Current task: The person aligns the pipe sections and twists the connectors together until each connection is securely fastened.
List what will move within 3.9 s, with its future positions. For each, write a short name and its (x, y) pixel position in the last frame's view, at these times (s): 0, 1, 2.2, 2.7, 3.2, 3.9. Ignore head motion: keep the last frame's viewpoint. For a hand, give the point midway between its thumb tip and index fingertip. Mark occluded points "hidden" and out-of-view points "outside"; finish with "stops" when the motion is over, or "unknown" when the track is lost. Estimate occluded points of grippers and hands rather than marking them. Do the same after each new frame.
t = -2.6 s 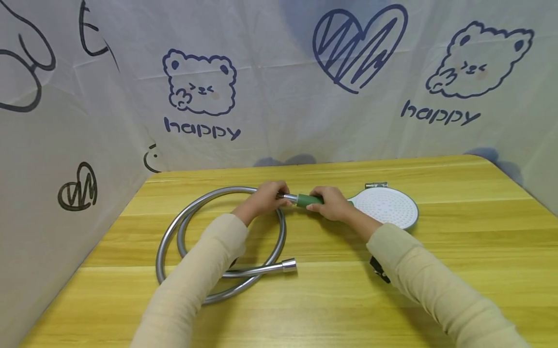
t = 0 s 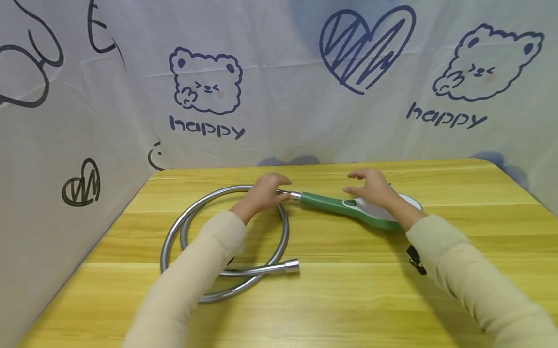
metal angle valve: (380, 187) (380, 187) (379, 186) (386, 185) (387, 185) (393, 182)
left hand: (291, 189) (290, 214) (289, 259) (290, 261) stops
right hand: (340, 182) (371, 180) (375, 184) (382, 183) (383, 184) (389, 179)

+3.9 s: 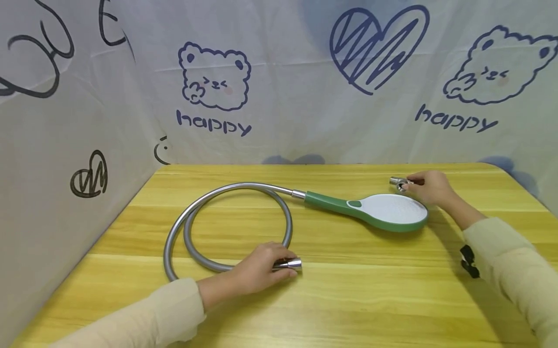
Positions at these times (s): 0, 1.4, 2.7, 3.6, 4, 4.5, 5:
metal angle valve: (400, 184) (377, 196) (337, 245) (318, 261) stops
right hand: (395, 181) (375, 195) (335, 241) (315, 257) stops

